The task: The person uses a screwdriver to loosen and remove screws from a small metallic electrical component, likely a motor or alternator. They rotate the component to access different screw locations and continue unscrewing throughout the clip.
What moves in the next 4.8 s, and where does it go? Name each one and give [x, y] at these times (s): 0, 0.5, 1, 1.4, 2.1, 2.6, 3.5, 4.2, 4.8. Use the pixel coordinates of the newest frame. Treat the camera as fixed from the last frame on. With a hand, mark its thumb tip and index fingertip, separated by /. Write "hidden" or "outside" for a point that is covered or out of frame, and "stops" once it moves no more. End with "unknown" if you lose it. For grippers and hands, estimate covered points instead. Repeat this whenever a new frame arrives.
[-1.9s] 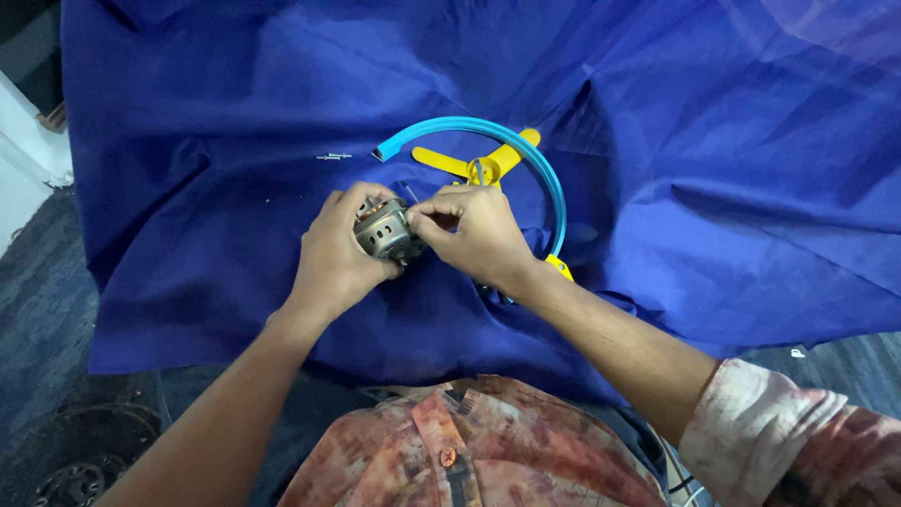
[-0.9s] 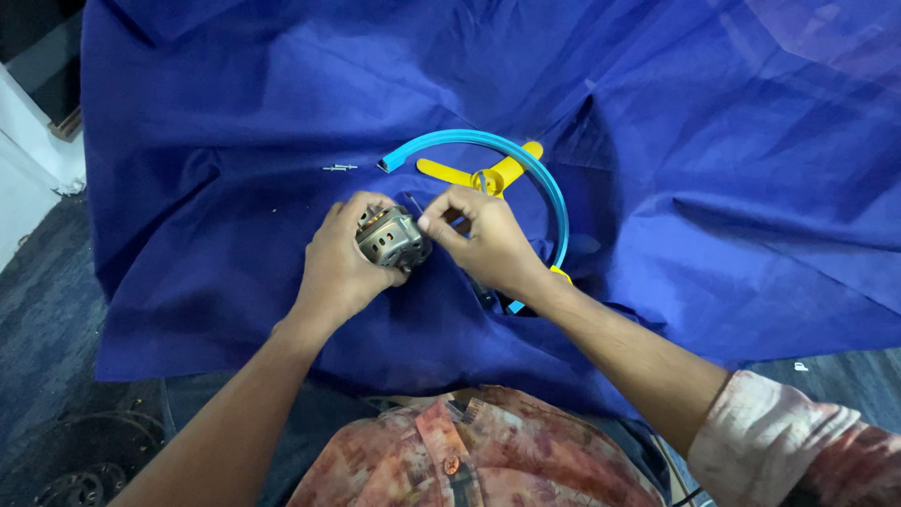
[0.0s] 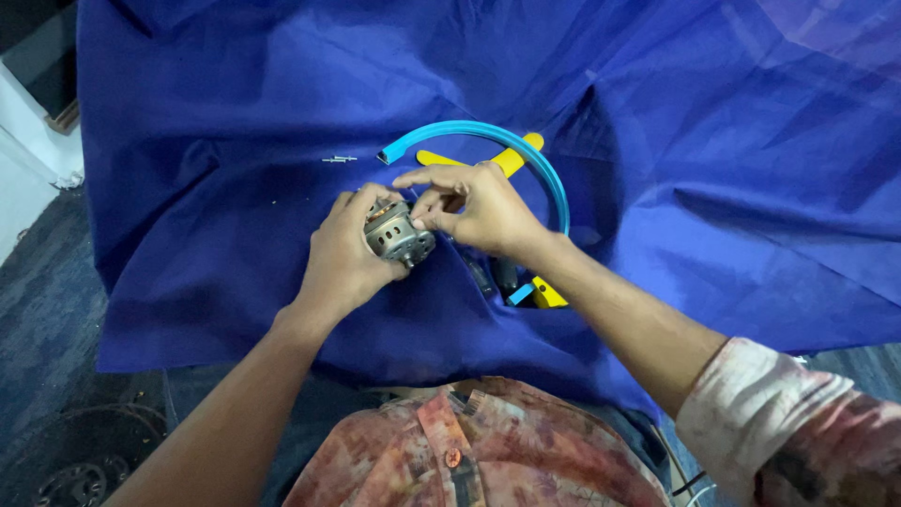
small metal electric motor: [396, 234] [397, 235] [396, 236] [393, 235] [389, 236] [388, 223] [392, 204] [390, 205] [365, 205]
black-handled screwdriver: [469, 263] [469, 263] [469, 263] [469, 263] [469, 263] hidden hidden hidden [450, 241]
left hand: [408, 272]/[396, 204] [406, 276]/[395, 207] [404, 278]/[396, 209] [403, 276]/[391, 207] [394, 282]/[393, 210] [371, 250]/[366, 161] [403, 213]/[370, 190] [413, 217]/[366, 191] [373, 217]/[337, 182]
right hand: [422, 219]/[393, 179] [421, 230]/[408, 211] [423, 228]/[415, 225] [429, 220]/[409, 209] [436, 258]/[407, 184] [396, 262]/[412, 196] [396, 238]/[413, 199] [416, 254]/[431, 239] [452, 261]/[469, 254]

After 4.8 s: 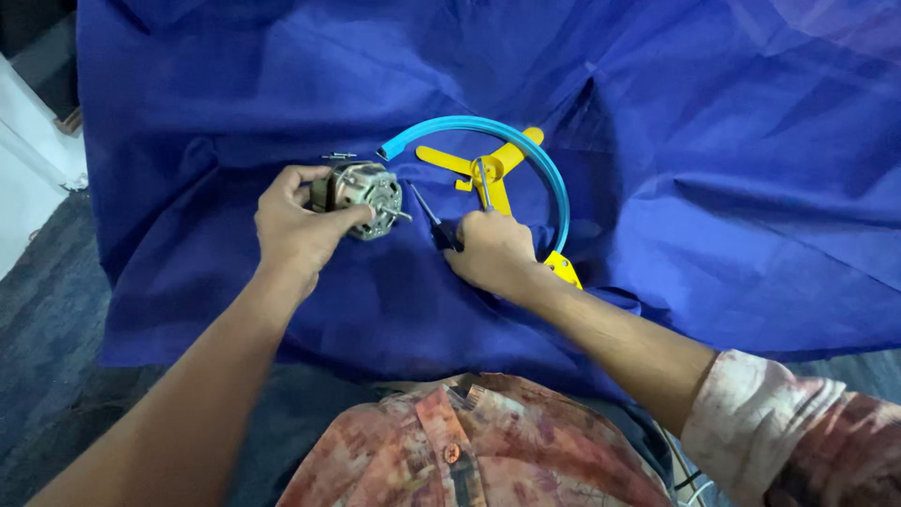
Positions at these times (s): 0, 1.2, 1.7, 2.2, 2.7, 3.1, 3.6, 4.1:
small metal electric motor: [360, 199] [363, 194] [363, 198] [364, 189] [373, 196] stops
black-handled screwdriver: [443, 235] [434, 216] [434, 218] [431, 210] [455, 177] [422, 180] [416, 184] [410, 181]
left hand: [368, 212]/[331, 175] [379, 211]/[338, 177] [377, 212]/[338, 179] [366, 197]/[329, 175] [373, 206]/[338, 182] [378, 204]/[344, 180] [384, 206]/[352, 178] [386, 204]/[353, 177]
right hand: [449, 255]/[467, 248] [451, 227]/[462, 223] [448, 241]/[465, 229] [447, 228]/[458, 229] [494, 195]/[488, 170] [454, 196]/[450, 161] stops

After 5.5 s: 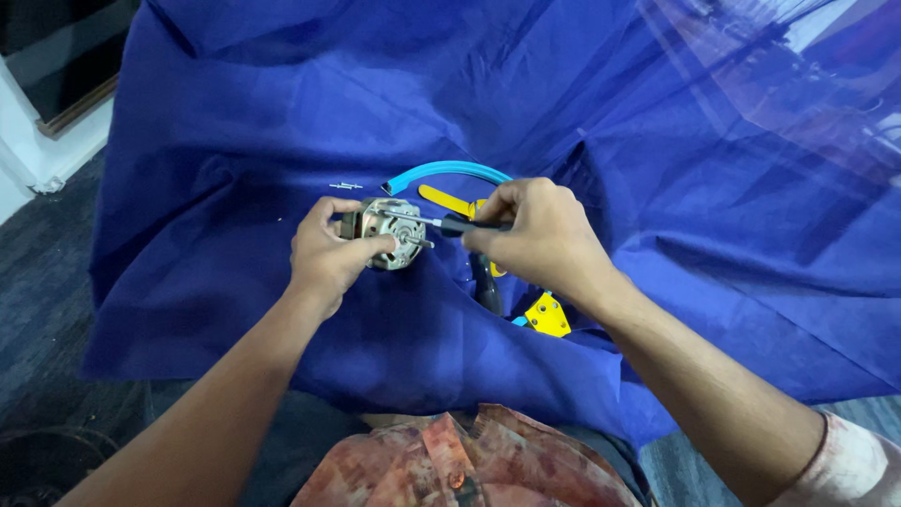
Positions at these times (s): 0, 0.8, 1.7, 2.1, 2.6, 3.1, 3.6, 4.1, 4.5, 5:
black-handled screwdriver: [450, 225] [442, 223] [448, 217] [444, 218] [445, 216] [439, 213] [434, 218] [433, 225] stops
right hand: [471, 239]/[485, 224] [459, 230]/[473, 230] [476, 233]/[487, 216] [468, 239]/[483, 210] [469, 232]/[483, 214] [465, 225]/[477, 216] [454, 235]/[469, 219] [449, 254]/[459, 228] [451, 250]/[459, 222] [448, 258]/[466, 221]

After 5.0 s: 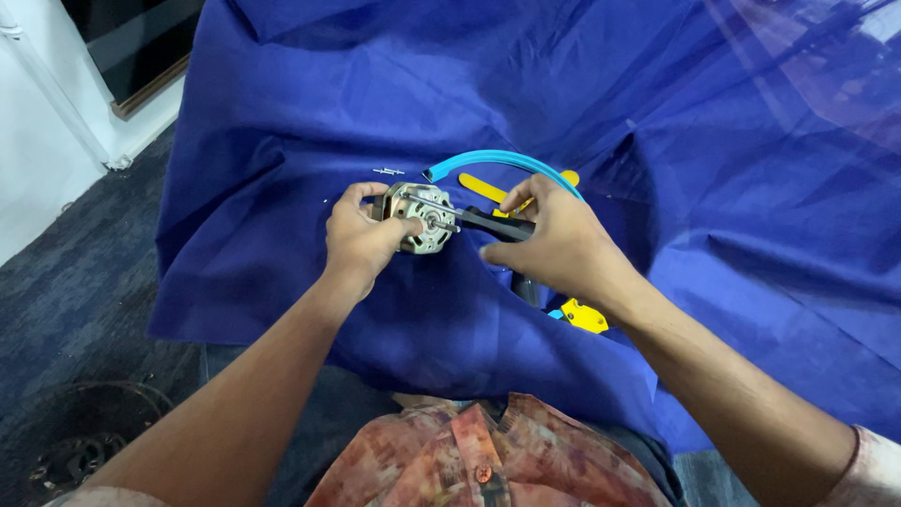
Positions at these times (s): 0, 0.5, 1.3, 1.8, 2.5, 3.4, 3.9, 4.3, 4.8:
right hand: [486, 248]/[506, 211] [481, 246]/[499, 205] [480, 225]/[507, 205] [475, 244]/[503, 208] [498, 223]/[513, 229] [500, 228]/[505, 225] [482, 252]/[513, 193] [492, 249]/[507, 224] [488, 249]/[507, 208]

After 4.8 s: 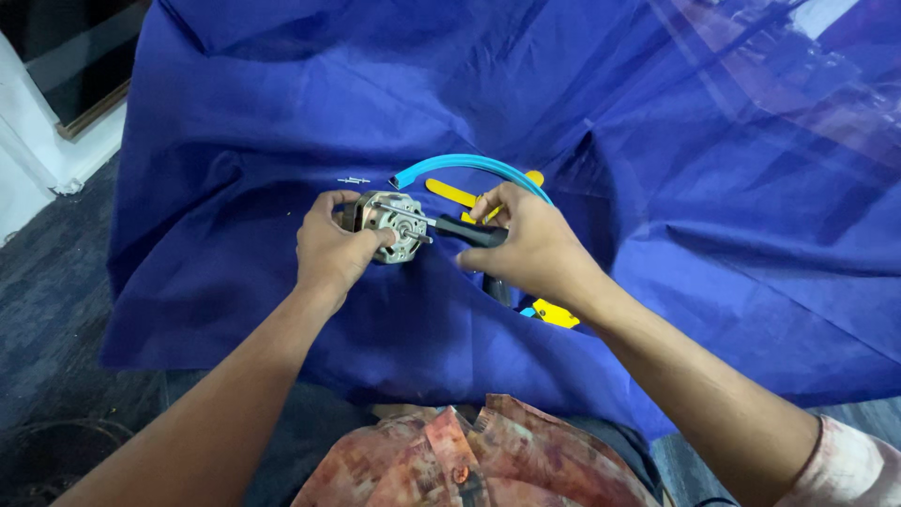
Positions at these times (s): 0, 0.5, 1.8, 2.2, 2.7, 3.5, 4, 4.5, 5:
right hand: [455, 253]/[471, 213] [461, 250]/[477, 222] [476, 225]/[486, 217] [473, 228]/[490, 233] [460, 230]/[478, 229] [466, 220]/[475, 219] [450, 258]/[457, 226] [452, 253]/[461, 209] [464, 257]/[470, 222]

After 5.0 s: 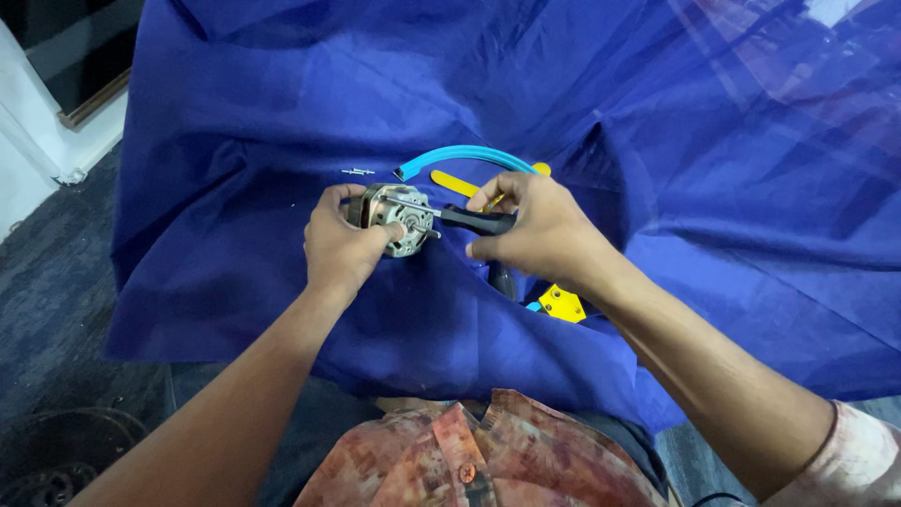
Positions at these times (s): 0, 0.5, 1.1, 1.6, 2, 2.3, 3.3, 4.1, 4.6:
black-handled screwdriver: [450, 214] [452, 219] [451, 228] [455, 222] [456, 228] [456, 217] [456, 236] [459, 230] [461, 228]
right hand: [470, 251]/[476, 215] [475, 242]/[488, 226] [464, 241]/[478, 233] [464, 250]/[486, 219] [460, 249]/[484, 228] [480, 237]/[490, 229] [456, 265]/[486, 246] [460, 243]/[480, 221] [474, 264]/[488, 235]

